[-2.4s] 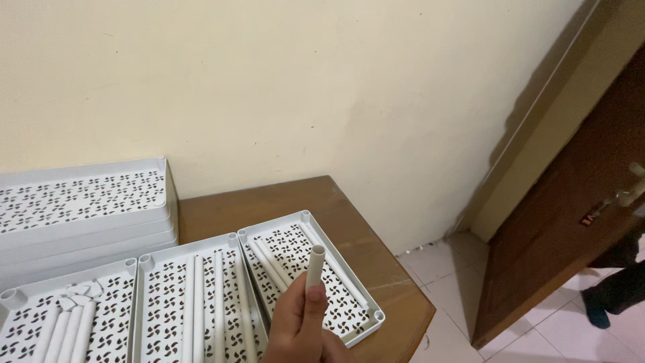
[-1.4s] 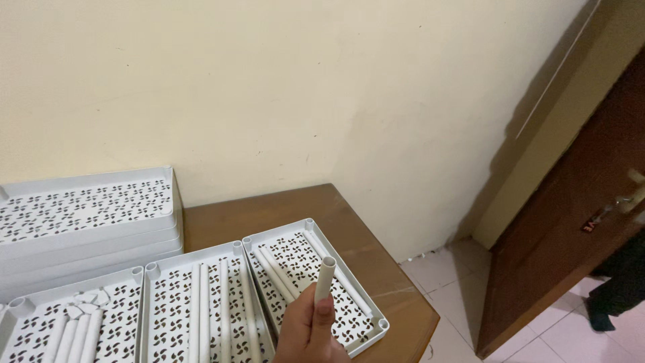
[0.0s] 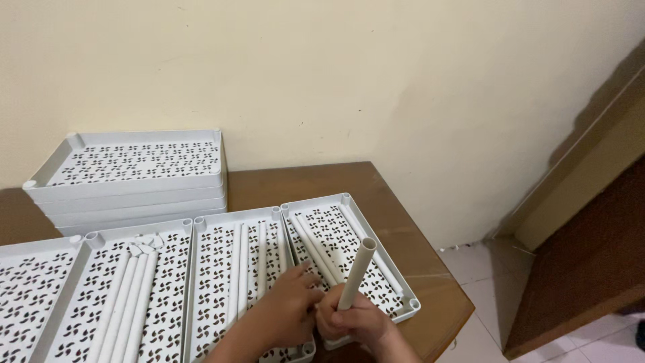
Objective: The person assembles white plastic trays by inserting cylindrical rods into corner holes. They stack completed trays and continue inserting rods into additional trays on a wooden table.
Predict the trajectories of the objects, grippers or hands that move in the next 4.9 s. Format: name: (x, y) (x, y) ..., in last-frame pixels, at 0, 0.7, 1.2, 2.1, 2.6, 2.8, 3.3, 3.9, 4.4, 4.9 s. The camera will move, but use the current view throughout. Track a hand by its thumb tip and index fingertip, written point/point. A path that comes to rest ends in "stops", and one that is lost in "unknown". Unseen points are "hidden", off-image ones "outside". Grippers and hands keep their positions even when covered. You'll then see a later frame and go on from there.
white plastic rod: (348, 295) (346, 299) (344, 298) (334, 284) (325, 283) (313, 283) (313, 286) (314, 282) (321, 290) (313, 285)
left hand: (313, 318)/(321, 306) (318, 326)/(313, 316) (311, 332)/(308, 318) (300, 324)/(315, 307) (311, 332)/(331, 301) (299, 338)/(319, 298) (314, 276)/(326, 266) (335, 283)/(333, 284) (312, 272)/(314, 263) (318, 297)/(312, 287)
right hand: (337, 315)/(335, 321) (323, 318)/(330, 324) (324, 314)/(325, 317) (318, 310)/(333, 320) (304, 306)/(320, 319) (296, 311)/(312, 318) (285, 314)/(296, 319) (304, 317)/(316, 322) (320, 337)/(320, 333) (300, 324)/(303, 327)

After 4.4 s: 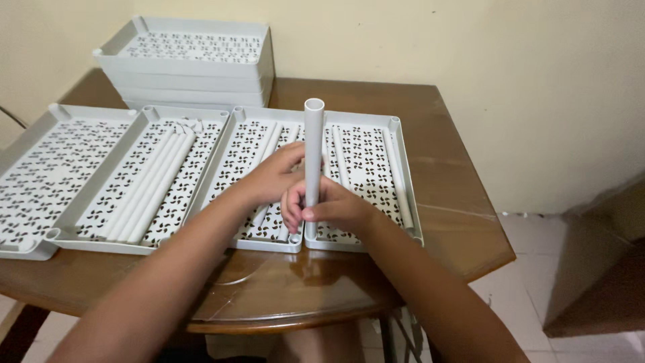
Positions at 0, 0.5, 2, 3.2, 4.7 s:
white plastic rod: (312, 176) (316, 181) (325, 192) (317, 190) (313, 188)
left hand: (317, 168)/(324, 163) (324, 199)/(322, 190) (324, 212)/(317, 201) (321, 210)/(318, 200) (328, 201)/(324, 197)
right hand: (301, 217)/(305, 217) (296, 212)/(298, 216) (299, 200)/(310, 213) (294, 189)/(299, 213) (300, 165)/(291, 190)

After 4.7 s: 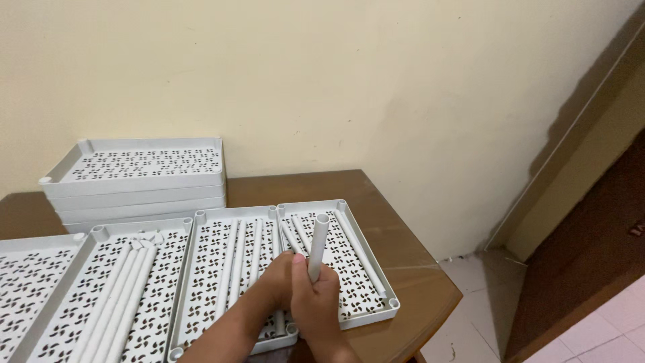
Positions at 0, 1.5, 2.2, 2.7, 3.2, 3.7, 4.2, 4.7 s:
white plastic rod: (313, 277) (312, 272) (315, 276) (316, 262) (322, 264) stops
left hand: (313, 287)/(309, 284) (312, 283)/(311, 281) (309, 300)/(307, 289) (308, 294)/(304, 280) (309, 335)/(316, 307) (315, 333)/(323, 314) (314, 331)/(322, 310) (314, 328)/(322, 309)
right hand: (299, 259)/(293, 284) (292, 271)/(302, 286) (297, 266)/(295, 288) (323, 258)/(309, 279) (332, 267)/(318, 292) (327, 269)/(313, 288) (323, 273)/(311, 287) (323, 282)/(311, 292)

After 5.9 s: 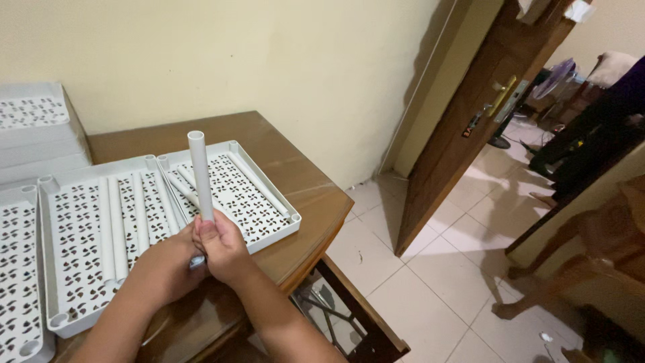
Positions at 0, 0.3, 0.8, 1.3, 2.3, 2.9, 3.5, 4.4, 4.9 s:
white plastic rod: (185, 193) (185, 193) (185, 193) (185, 193) (185, 193) (185, 193) (185, 193) (185, 193) (195, 211)
left hand: (204, 268)/(214, 249) (217, 273)/(214, 253) (215, 276)/(215, 251) (215, 278)/(215, 247) (214, 275)/(217, 247) (219, 280)/(209, 268) stops
right hand: (203, 222)/(195, 232) (211, 219)/(197, 236) (189, 209)/(200, 231) (193, 207)/(195, 225) (191, 217)/(201, 236) (181, 183)/(195, 195) (190, 186)/(198, 193) (203, 225)/(205, 222) (218, 232)/(224, 225)

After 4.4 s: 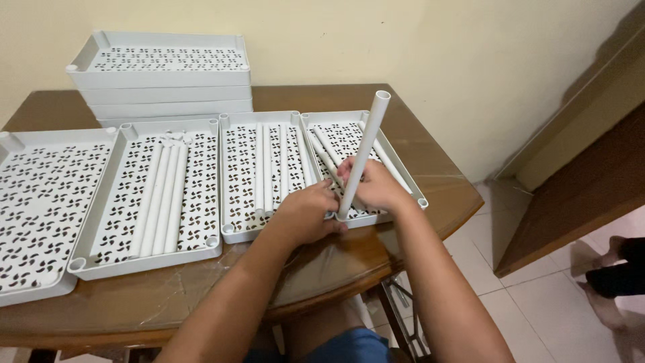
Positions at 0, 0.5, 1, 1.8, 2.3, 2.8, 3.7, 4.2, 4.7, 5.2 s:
white plastic rod: (329, 164) (334, 165) (351, 124) (314, 52) (306, 62) (309, 65) (305, 66) (302, 62) (305, 59) (305, 65)
left hand: (342, 233)/(336, 217) (342, 232)/(336, 217) (344, 233)/(331, 217) (304, 72)/(289, 52) (311, 40)/(314, 43) (312, 48)/(317, 60) (306, 49)/(313, 65) (301, 46)/(309, 61) (313, 41)/(310, 62) (317, 54)/(311, 66)
right hand: (341, 180)/(342, 178) (347, 189)/(353, 185) (352, 162)/(352, 148) (305, 88)/(303, 76) (299, 101)/(299, 86) (301, 107)/(297, 97) (298, 107)/(297, 103) (299, 104)/(297, 98) (296, 117)/(298, 112) (295, 118)/(299, 115)

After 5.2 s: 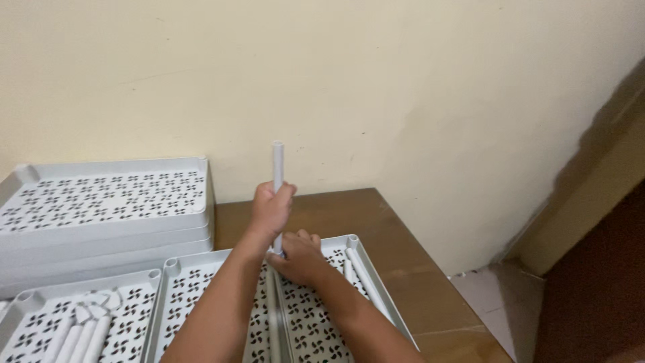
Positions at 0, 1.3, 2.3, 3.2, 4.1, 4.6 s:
white plastic rod: (277, 199) (274, 198) (275, 200) (273, 212) (291, 198) (291, 198)
white plastic rod: (352, 276) (352, 276) (352, 276) (352, 276) (350, 346) (350, 326)
white perforated plastic tray: (338, 308) (338, 308) (338, 308) (320, 316) (346, 334) (350, 333)
left hand: (292, 184)/(286, 200) (287, 184)/(284, 204) (288, 193)/(281, 206) (288, 234)/(266, 224) outside outside
right hand: (267, 259)/(273, 250) (265, 261)/(270, 245) (265, 261)/(270, 251) (283, 255)/(282, 242) (360, 332)/(346, 323) (358, 317)/(351, 304)

